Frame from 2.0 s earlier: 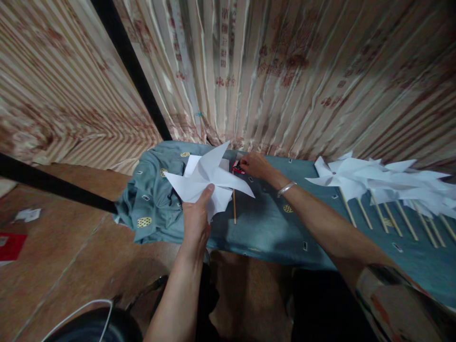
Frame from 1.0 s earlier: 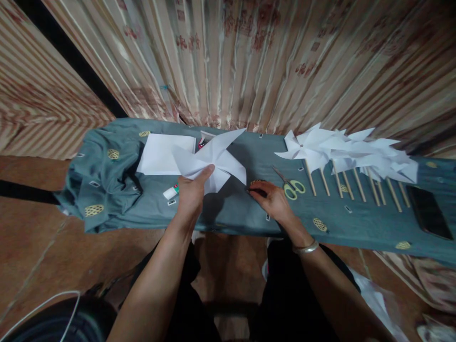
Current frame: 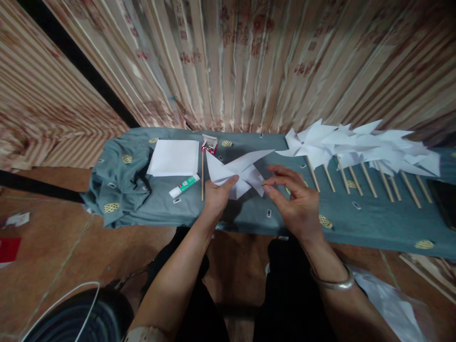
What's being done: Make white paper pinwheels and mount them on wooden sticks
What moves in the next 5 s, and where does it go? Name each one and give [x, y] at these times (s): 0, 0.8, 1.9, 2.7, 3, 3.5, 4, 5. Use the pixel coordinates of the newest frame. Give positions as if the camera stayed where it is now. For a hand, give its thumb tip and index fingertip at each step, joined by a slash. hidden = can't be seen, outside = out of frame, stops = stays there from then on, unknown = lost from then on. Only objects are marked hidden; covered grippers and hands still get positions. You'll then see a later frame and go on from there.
white paper pinwheel: [238, 175] [251, 180] [251, 181] [250, 181] [249, 181] [250, 180] [253, 183] [254, 188]
small metal thumbtack: [263, 184] [253, 182] [253, 184] [252, 183] [252, 183] [252, 181] [253, 184] [255, 190]
left hand: [240, 176]/[234, 173] [254, 182]/[251, 180] [253, 184]/[251, 181] [253, 186]/[251, 185] [252, 186]/[250, 185] [253, 182]/[249, 180] [255, 185]/[251, 182] [256, 192]/[252, 191]
right hand: [265, 186]/[262, 186] [256, 183]/[255, 184] [256, 183]/[254, 185] [254, 184]/[253, 184] [253, 185]/[253, 184] [254, 183]/[254, 180] [262, 182]/[266, 172] [254, 193]/[256, 188]

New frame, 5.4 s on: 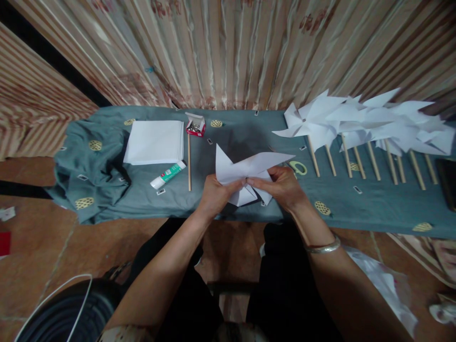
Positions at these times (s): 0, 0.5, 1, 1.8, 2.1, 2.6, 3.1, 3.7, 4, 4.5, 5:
white paper pinwheel: [246, 177] [245, 175] [243, 171] [243, 173] [243, 172] [243, 171] [241, 173] [229, 168] [232, 169] [240, 173] [240, 174]
left hand: [248, 182]/[243, 177] [248, 179]/[240, 174] [245, 174]/[238, 168] [247, 176]/[243, 170] [247, 175]/[243, 169] [246, 173]/[242, 170] [243, 172]/[239, 169] [232, 166]/[227, 161] [234, 168]/[229, 164] [242, 172]/[236, 170] [242, 175]/[237, 171]
right hand: [246, 183]/[249, 180] [246, 177]/[247, 176] [256, 173]/[253, 172] [250, 177]/[243, 177] [249, 176]/[244, 178] [248, 177]/[245, 181] [246, 179]/[245, 184] [274, 177]/[269, 174] [255, 192]/[249, 185] [250, 180]/[247, 181] [251, 177]/[248, 182]

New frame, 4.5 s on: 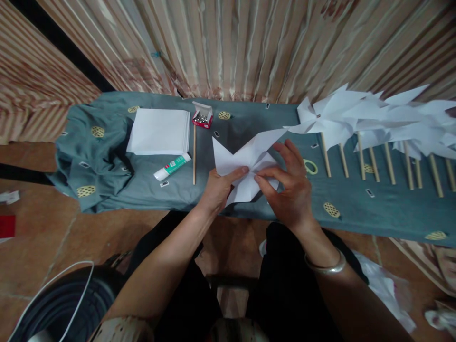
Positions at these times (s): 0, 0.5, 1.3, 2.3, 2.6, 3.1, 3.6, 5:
white paper pinwheel: [249, 168] [249, 169] [250, 169] [230, 157] [231, 158] [231, 157] [234, 159] [248, 166]
small metal thumbtack: [255, 176] [255, 173] [252, 174] hidden hidden [268, 178] [269, 181] [251, 169]
left hand: [251, 167]/[245, 165] [251, 170]/[245, 166] [251, 171]/[242, 164] [232, 159]/[221, 151] [231, 159]/[222, 152] [232, 158]/[218, 145] [235, 160]/[228, 156] [250, 170]/[247, 168]
right hand: [258, 176]/[255, 177] [260, 173]/[257, 178] [255, 173]/[255, 178] [276, 181]/[270, 180] [271, 181]/[265, 184] [279, 173]/[272, 172] [270, 181]/[266, 183] [254, 171]/[254, 169]

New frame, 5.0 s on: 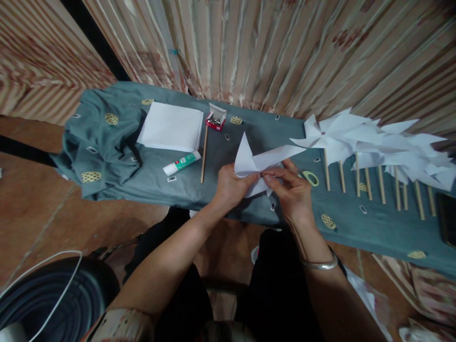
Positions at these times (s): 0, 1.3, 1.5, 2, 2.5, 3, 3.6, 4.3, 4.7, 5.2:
right hand: [265, 176]/[265, 174] [263, 177]/[263, 176] [263, 177]/[263, 176] [262, 177]/[263, 177] [261, 177]/[261, 172] [262, 176]/[269, 165] [262, 178]/[280, 155] [261, 181]/[277, 156] [261, 178]/[272, 163] [261, 177]/[272, 165]

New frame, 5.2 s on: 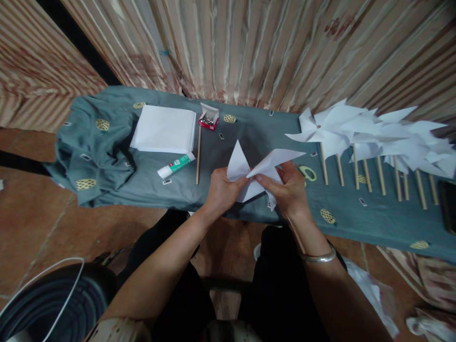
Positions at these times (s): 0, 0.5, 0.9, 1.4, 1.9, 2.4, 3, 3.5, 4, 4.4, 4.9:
white paper pinwheel: [252, 176] [255, 174] [256, 175] [255, 174] [254, 175] [252, 177] [271, 173] [273, 172] [264, 187] [277, 197] [276, 202]
wooden stick: [199, 155] [199, 155] [199, 155] [199, 155] [199, 155] [199, 155] [197, 151] [203, 148] [246, 169] [253, 181] [258, 188]
small metal thumbtack: hidden [256, 175] [256, 175] [255, 176] [255, 176] [252, 178] [272, 173] [273, 172] hidden hidden hidden
left hand: [256, 177]/[252, 177] [258, 178]/[251, 175] [258, 176]/[251, 173] [257, 176]/[250, 173] [256, 177]/[250, 174] [255, 178]/[249, 176] [203, 149]/[205, 136] [203, 148]/[207, 140] [254, 173]/[246, 173] [263, 184]/[252, 188] [261, 193]/[253, 192]
right hand: [254, 175]/[266, 162] [256, 174]/[265, 159] [255, 176]/[264, 163] [255, 177]/[263, 164] [255, 177]/[262, 166] [253, 178]/[257, 171] [272, 173]/[277, 169] [274, 173]/[276, 171] [269, 186]/[269, 178] [295, 198]/[292, 185] [297, 203]/[301, 183]

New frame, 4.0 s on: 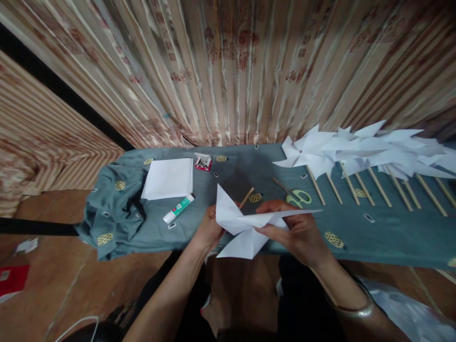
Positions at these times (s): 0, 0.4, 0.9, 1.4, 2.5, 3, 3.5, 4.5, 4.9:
white paper pinwheel: [252, 226] [259, 239] [256, 246] [253, 248] [235, 229] [243, 200] [255, 192] [256, 219] [236, 215]
wooden stick: [237, 209] [242, 221] [247, 227] [247, 229] [230, 184] [246, 174] [261, 173] [263, 190] [235, 188]
left hand: [243, 213]/[239, 211] [251, 224]/[244, 226] [250, 232]/[245, 231] [248, 235]/[239, 236] [240, 189]/[238, 175] [259, 177]/[250, 187] [261, 188]/[261, 180] [268, 195]/[268, 201] [243, 189]/[237, 198]
right hand: [256, 226]/[255, 217] [277, 237]/[267, 228] [279, 242]/[269, 229] [277, 243]/[267, 229] [257, 223]/[244, 212] [269, 197]/[262, 185] [268, 191]/[270, 179] [286, 218]/[278, 197] [260, 208]/[250, 197]

